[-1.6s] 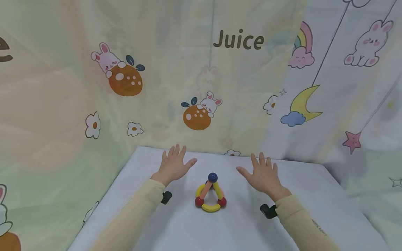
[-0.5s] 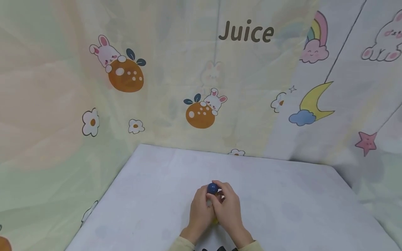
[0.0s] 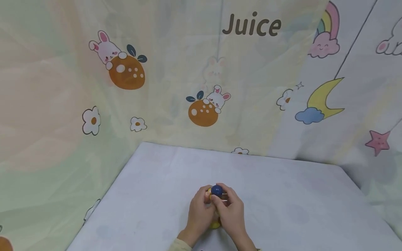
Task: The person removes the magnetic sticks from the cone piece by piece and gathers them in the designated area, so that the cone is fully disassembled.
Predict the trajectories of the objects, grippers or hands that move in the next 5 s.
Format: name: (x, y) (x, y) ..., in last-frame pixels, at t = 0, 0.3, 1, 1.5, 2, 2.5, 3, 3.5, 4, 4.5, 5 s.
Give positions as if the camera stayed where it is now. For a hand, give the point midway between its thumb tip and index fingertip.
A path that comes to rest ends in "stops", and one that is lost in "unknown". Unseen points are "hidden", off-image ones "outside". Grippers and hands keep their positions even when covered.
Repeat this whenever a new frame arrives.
blue magnetic ball: (217, 190) (224, 197) (235, 191) (235, 182) stops
blue magnetic ball: hidden (214, 196) (211, 196) (211, 196) (211, 196) (211, 196) (211, 196) (216, 203) (210, 204) (209, 209) (210, 209)
red magnetic ball: hidden hidden hidden hidden hidden hidden hidden (193, 209) (187, 208) (182, 207) (182, 207)
red magnetic ball: (223, 218) (222, 221) (217, 221) (217, 221) (217, 221) (217, 221) (217, 221) (212, 230) (202, 230) hidden hidden
straight yellow magnetic stick: hidden (206, 194) (201, 193) (201, 194) (201, 194) (202, 194) (211, 191) (232, 201) (224, 213) stops
straight yellow magnetic stick: hidden (214, 211) (207, 210) (207, 211) (207, 211) (207, 211) (208, 211) (203, 212) hidden hidden hidden
straight peach magnetic stick: (208, 195) (197, 197) (192, 196) (192, 198) (191, 197) (192, 197) (190, 198) (177, 194) (170, 198) stops
curved yellow magnetic stick: (215, 226) (210, 225) (205, 226) (205, 226) (205, 226) (205, 226) (205, 226) (197, 225) (189, 221) (181, 217) (181, 217)
curved peach magnetic stick: (215, 205) (215, 205) (215, 205) (215, 205) (215, 205) (215, 205) (215, 210) (215, 216) (207, 218) (208, 222) (209, 222)
left hand: (218, 195) (210, 195) (203, 194) (203, 195) (203, 196) (202, 202) (204, 197) (184, 187) (208, 199) (213, 209) (214, 210)
right hand: (215, 191) (223, 195) (236, 191) (237, 183) (241, 184) (220, 192) (215, 192) (241, 200) (232, 219) (233, 215) (236, 210)

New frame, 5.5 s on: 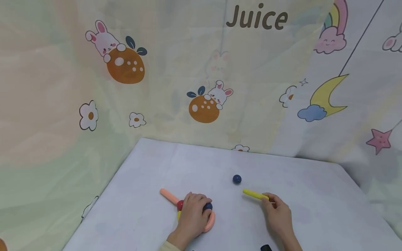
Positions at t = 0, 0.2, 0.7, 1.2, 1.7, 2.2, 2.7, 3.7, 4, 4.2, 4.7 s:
blue magnetic ball: (208, 207) (208, 207) (208, 207) (208, 207) (208, 207) (210, 207) (209, 207) (211, 206) (209, 200) stops
red magnetic ball: (180, 205) (180, 206) (181, 206) (181, 206) (181, 205) (183, 205) (183, 205) hidden hidden hidden (188, 209)
red magnetic ball: hidden hidden hidden hidden hidden hidden hidden (195, 233) (200, 230) (203, 228) (210, 224)
straight yellow magnetic stick: (256, 195) (264, 190) (262, 183) stops
straight yellow magnetic stick: hidden hidden hidden hidden hidden hidden hidden (195, 210) (196, 210) (201, 216) (221, 224)
straight peach magnetic stick: (170, 196) (170, 196) (170, 196) (170, 196) (170, 196) (170, 196) (170, 196) (170, 196) (166, 199) (167, 200) (173, 207)
curved yellow magnetic stick: (179, 215) (179, 215) (180, 215) (179, 215) (180, 216) (181, 216) (181, 214) (189, 229) (190, 224) (193, 225) (204, 227)
curved yellow magnetic stick: hidden hidden hidden hidden hidden hidden (205, 202) (200, 199) stops
curved peach magnetic stick: (211, 222) (211, 221) (212, 222) (212, 222) (212, 221) (213, 224) (211, 227) (215, 213) (217, 209) stops
left hand: (213, 208) (213, 208) (213, 207) (213, 207) (213, 207) (216, 204) (210, 200) (193, 202) (187, 198) (193, 204) (219, 226)
right hand: (267, 198) (275, 192) (272, 184) (273, 185) (279, 185) (219, 207) (216, 210) (194, 213) (197, 213) (201, 220) (216, 223)

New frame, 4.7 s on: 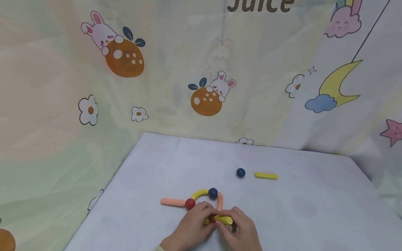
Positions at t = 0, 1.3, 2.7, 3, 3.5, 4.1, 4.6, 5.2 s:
blue magnetic ball: (213, 193) (202, 187) (188, 182) (188, 182) (188, 183) (194, 184) (202, 187) (190, 180)
red magnetic ball: (190, 204) (182, 203) (172, 201) (172, 202) (172, 202) (177, 202) (184, 203) (193, 204)
red magnetic ball: (212, 219) (208, 212) (198, 204) (198, 204) (198, 205) (202, 207) (207, 212) (211, 189)
straight yellow magnetic stick: (224, 220) (221, 208) (249, 197) (268, 190) (267, 186) stops
straight peach magnetic stick: (173, 202) (165, 208) (154, 208) (154, 208) (154, 209) (158, 207) (162, 205) (184, 225)
curved yellow magnetic stick: (206, 222) (201, 217) (192, 210) (192, 210) (192, 210) (196, 212) (200, 217) (206, 202)
curved yellow magnetic stick: (200, 193) (189, 191) (177, 187) (177, 187) (177, 188) (182, 188) (191, 188) (185, 188)
curved peach magnetic stick: (220, 202) (210, 197) (198, 189) (199, 190) (199, 190) (203, 193) (211, 197) (202, 181)
left hand: (221, 221) (214, 215) (203, 206) (203, 207) (203, 207) (208, 211) (203, 201) (194, 200)
right hand: (218, 219) (218, 209) (260, 198) (278, 192) (278, 188) (281, 189) (216, 212) (208, 211)

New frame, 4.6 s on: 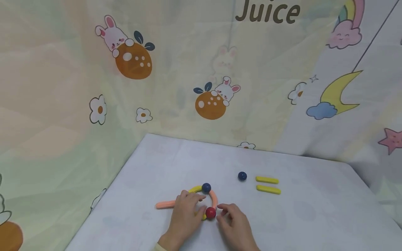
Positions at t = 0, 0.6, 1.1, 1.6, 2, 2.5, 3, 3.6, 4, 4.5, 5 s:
blue magnetic ball: (206, 188) (194, 181) (185, 193) (178, 195) (178, 194) (183, 197) (180, 195) (180, 197) (180, 196) (183, 196) (193, 201)
red magnetic ball: (188, 203) (197, 205) (205, 209) (201, 205) (201, 206) (206, 210) (203, 208) (204, 209) (203, 208) (206, 209) (217, 214)
red magnetic ball: (210, 213) (215, 190) (207, 185) (198, 182) (198, 182) (204, 185) (200, 183) (200, 184) (200, 184) (203, 185) (212, 188)
straight peach magnetic stick: (166, 204) (187, 225) (211, 224) (217, 213) (219, 211) (224, 210) (258, 201) (269, 200) stops
curved yellow magnetic stick: (203, 217) (209, 203) (212, 196) (205, 193) (206, 193) (211, 196) (208, 194) (208, 195) (208, 195) (211, 196) (221, 199)
curved yellow magnetic stick: (195, 189) (189, 188) (192, 198) (194, 209) (194, 209) (199, 212) (196, 211) (197, 212) (197, 212) (199, 212) (209, 217)
curved peach magnetic stick: (214, 198) (205, 182) (195, 184) (186, 184) (186, 184) (191, 186) (188, 185) (188, 186) (189, 186) (191, 186) (200, 190)
left hand: (206, 202) (197, 201) (208, 210) (205, 207) (206, 208) (211, 211) (207, 209) (209, 210) (209, 210) (211, 209) (213, 212)
right hand: (219, 213) (211, 211) (206, 218) (222, 217) (226, 214) (234, 210) (267, 201) (280, 202) (282, 201) (283, 203) (217, 219)

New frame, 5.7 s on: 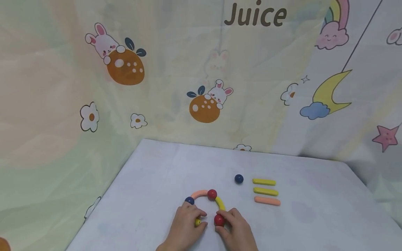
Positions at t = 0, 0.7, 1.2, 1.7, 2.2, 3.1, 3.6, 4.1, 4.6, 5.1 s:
blue magnetic ball: (190, 202) (192, 199) (170, 214) (163, 226) (161, 226) (161, 226) (161, 226) (161, 226) (169, 223) (168, 223)
red magnetic ball: (219, 220) (240, 215) (222, 223) (217, 226) (226, 205) (222, 179) stops
red magnetic ball: (212, 195) (216, 200) (205, 207) (194, 215) (191, 214) (192, 216) (192, 216) (193, 215) (200, 216) (198, 215)
curved yellow magnetic stick: (221, 204) (230, 203) (214, 213) (204, 215) (201, 214) (201, 215) (202, 215) (200, 214) (212, 213) (243, 206)
curved yellow magnetic stick: (197, 222) (183, 205) (156, 225) (151, 240) (149, 240) (149, 240) (149, 240) (149, 240) (156, 236) (155, 236)
curved peach magnetic stick: (199, 193) (204, 194) (181, 206) (170, 216) (167, 216) (167, 217) (167, 217) (167, 217) hidden hidden
left hand: (209, 221) (182, 209) (210, 217) (203, 216) (200, 215) (201, 216) (201, 216) (202, 215) (206, 217) (205, 218)
right hand: (217, 223) (236, 215) (218, 225) (213, 228) (225, 206) (224, 179) (225, 179) (209, 218) (222, 218) (252, 213)

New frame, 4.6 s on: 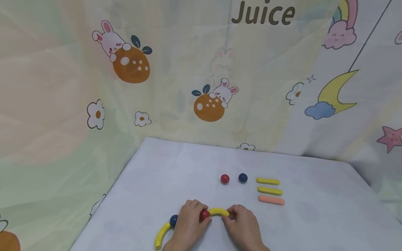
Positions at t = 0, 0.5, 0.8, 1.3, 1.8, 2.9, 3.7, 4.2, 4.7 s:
blue magnetic ball: (174, 221) (173, 221) (173, 221) (175, 222) (175, 222) hidden (184, 217) (188, 213) (192, 214)
red magnetic ball: (205, 215) (203, 213) (203, 213) (206, 216) (206, 216) (225, 193) (225, 189) stops
curved yellow magnetic stick: (219, 211) (249, 205) (252, 210) (250, 208) (253, 211) stops
curved peach magnetic stick: hidden hidden hidden hidden hidden (194, 213) (196, 212) (200, 209) (204, 210)
left hand: (211, 216) (210, 216) (210, 216) (214, 218) (208, 214) (194, 218) (191, 221) (196, 216) (201, 216)
right hand: (227, 217) (257, 212) (260, 218) (247, 212) (205, 218) (225, 194) (228, 191) (228, 190) (219, 207)

